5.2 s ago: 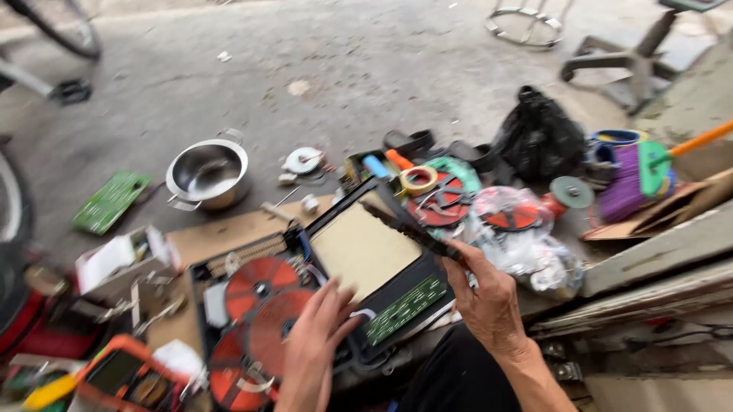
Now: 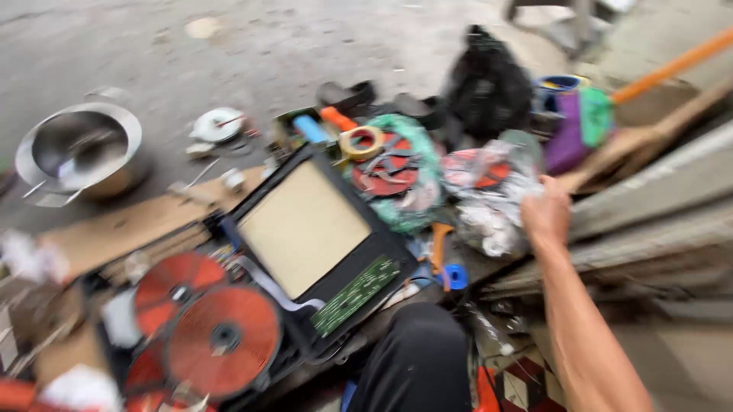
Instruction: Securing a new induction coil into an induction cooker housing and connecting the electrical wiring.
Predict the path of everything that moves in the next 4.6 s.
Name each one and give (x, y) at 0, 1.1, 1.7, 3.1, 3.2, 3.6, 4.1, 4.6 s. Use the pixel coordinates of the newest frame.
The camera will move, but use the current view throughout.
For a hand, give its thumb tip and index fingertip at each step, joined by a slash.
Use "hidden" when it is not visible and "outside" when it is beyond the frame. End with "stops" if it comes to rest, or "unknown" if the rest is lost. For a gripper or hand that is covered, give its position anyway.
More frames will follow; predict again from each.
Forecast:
large copper induction coil with white and red leads: (225, 338) (257, 282) (246, 297) (231, 357) (235, 360) (240, 361) (246, 367) (247, 357)
clear whitish plastic bag of coils: (490, 197) (433, 266) (433, 266) hidden hidden hidden hidden hidden
left hand: (178, 399)/(159, 386) (197, 352)/(195, 344) (99, 407)/(132, 386) outside outside outside outside outside
right hand: (534, 197)/(541, 179) (284, 308)/(303, 295) (268, 325)/(273, 313) (251, 345)/(249, 333) (254, 344)/(252, 334) (257, 345)/(257, 332) (259, 344)/(262, 331) (261, 335)/(264, 325)

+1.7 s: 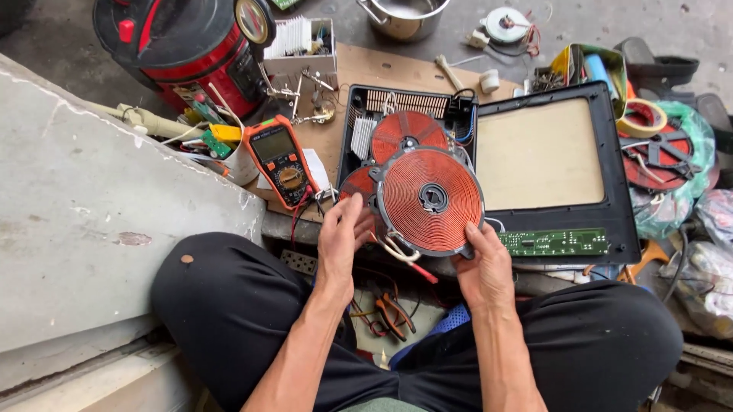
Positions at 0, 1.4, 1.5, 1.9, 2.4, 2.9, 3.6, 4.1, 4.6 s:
large copper induction coil with white and red leads: (432, 199) (397, 236) (399, 239) (400, 243) (401, 250) (405, 244) (409, 238) (409, 232) (411, 231)
left hand: (363, 197)/(359, 202) (362, 245)/(354, 237) (359, 241)/(349, 232) (361, 240)/(360, 238) (379, 252)/(367, 253) (376, 248)/(364, 243) (384, 259)/(371, 244) (382, 257)/(374, 240) (379, 257)/(374, 236)
right hand: (467, 226)/(471, 220) (443, 232)/(441, 224) (445, 234)/(442, 226) (442, 236)/(441, 228) (441, 237)/(442, 230) (448, 231)/(449, 227) stops

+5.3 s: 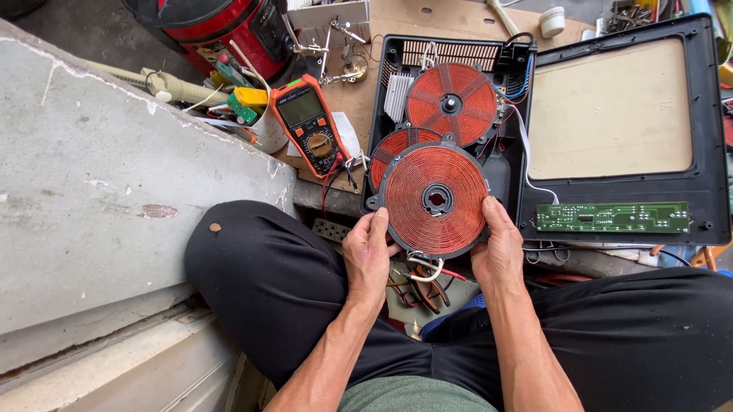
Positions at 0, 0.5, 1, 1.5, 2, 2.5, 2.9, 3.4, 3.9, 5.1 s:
large copper induction coil with white and red leads: (436, 199) (434, 199) (426, 196) (426, 196) (426, 197) (463, 195) (461, 198) (452, 203) (446, 204) (441, 201)
left hand: (385, 212)/(395, 214) (378, 208)/(389, 214) (383, 213)/(378, 212) (386, 214)/(377, 209) (394, 215)/(383, 206) (412, 197)/(407, 183) (415, 195)/(412, 182) (412, 200)/(409, 196) (413, 201)/(408, 202) (398, 198)/(398, 199)
right hand: (488, 200)/(489, 193) (486, 199)/(487, 190) (478, 200)/(477, 190) (477, 200)/(475, 191) (471, 201)/(473, 190) (520, 199)/(525, 180) (517, 202)/(518, 188) (501, 203)/(502, 193) (495, 204)/(497, 196) (504, 199)/(498, 191)

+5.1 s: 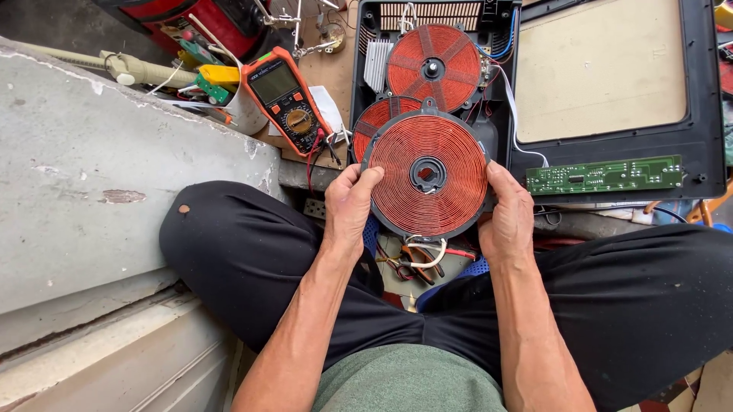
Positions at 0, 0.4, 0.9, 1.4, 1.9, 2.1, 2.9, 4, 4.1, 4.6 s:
large copper induction coil with white and red leads: (427, 174) (428, 175) (426, 175) (415, 145) (415, 137) (416, 138) (374, 129) (385, 145) stops
left hand: (381, 174)/(381, 175) (381, 174)/(382, 176) (383, 175)/(382, 174) (375, 159)/(373, 164) (372, 154)/(370, 155) (386, 158)/(379, 156) (382, 170)/(363, 153) (399, 186)/(374, 168) stops
right hand: (493, 168)/(487, 159) (493, 170)/(488, 161) (494, 169)/(488, 161) (471, 174)/(460, 165) (447, 193)/(450, 167) (451, 191)/(454, 167) (445, 182)/(435, 163) (441, 180)/(444, 166) (442, 180)/(445, 166) (437, 183)/(444, 165)

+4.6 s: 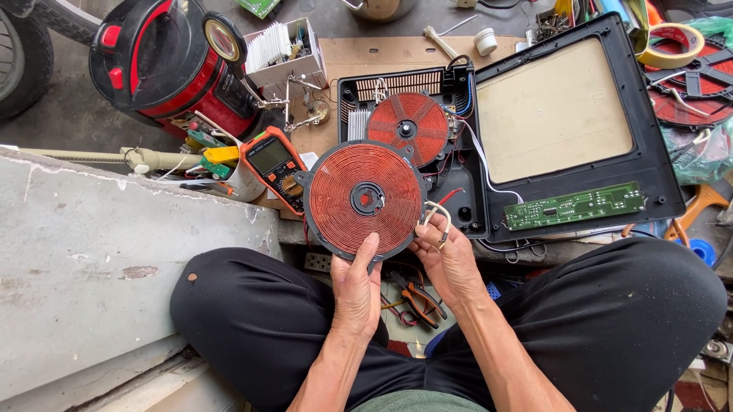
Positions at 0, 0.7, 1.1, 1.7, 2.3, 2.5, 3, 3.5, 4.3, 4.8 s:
large copper induction coil with white and red leads: (366, 198) (378, 202) (384, 199) (385, 197) (382, 199) (383, 198) (382, 200) (381, 200) (375, 199) (385, 191)
left hand: (378, 236)/(356, 221) (360, 238)/(367, 225) (339, 231)/(346, 221) (354, 231)/(349, 219) stops

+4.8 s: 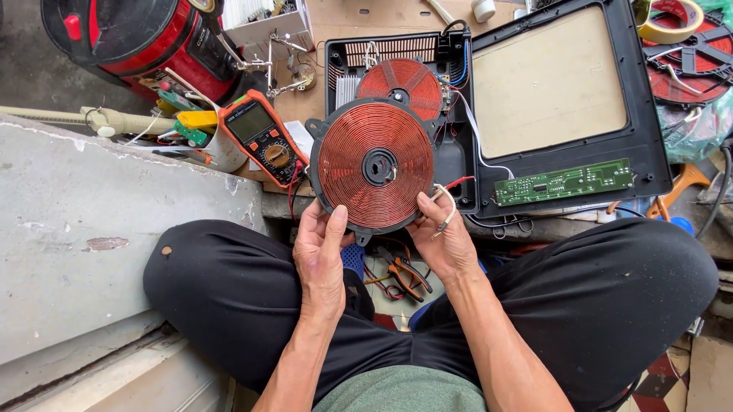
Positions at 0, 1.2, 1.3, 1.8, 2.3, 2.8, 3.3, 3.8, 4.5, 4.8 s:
large copper induction coil with white and red leads: (378, 166) (375, 167) (374, 167) (372, 168) (370, 171) (370, 173) (370, 172) (372, 171) (430, 121) (462, 82)
left hand: (345, 210)/(333, 191) (341, 210)/(333, 193) (340, 210)/(332, 193) (337, 211)/(329, 193) (338, 212)/(330, 195) (337, 213)/(329, 198) (332, 214)/(327, 198) (334, 212)/(336, 193) (391, 187)/(388, 173) (368, 182)/(356, 164)
right hand: (418, 196)/(420, 179) (420, 198)/(422, 181) (420, 198)/(423, 182) (417, 199)/(419, 181) (415, 199)/(419, 182) (414, 201)/(425, 192) (415, 201)/(423, 188) (420, 202)/(426, 198) (464, 151)/(473, 150) (489, 116)/(499, 117)

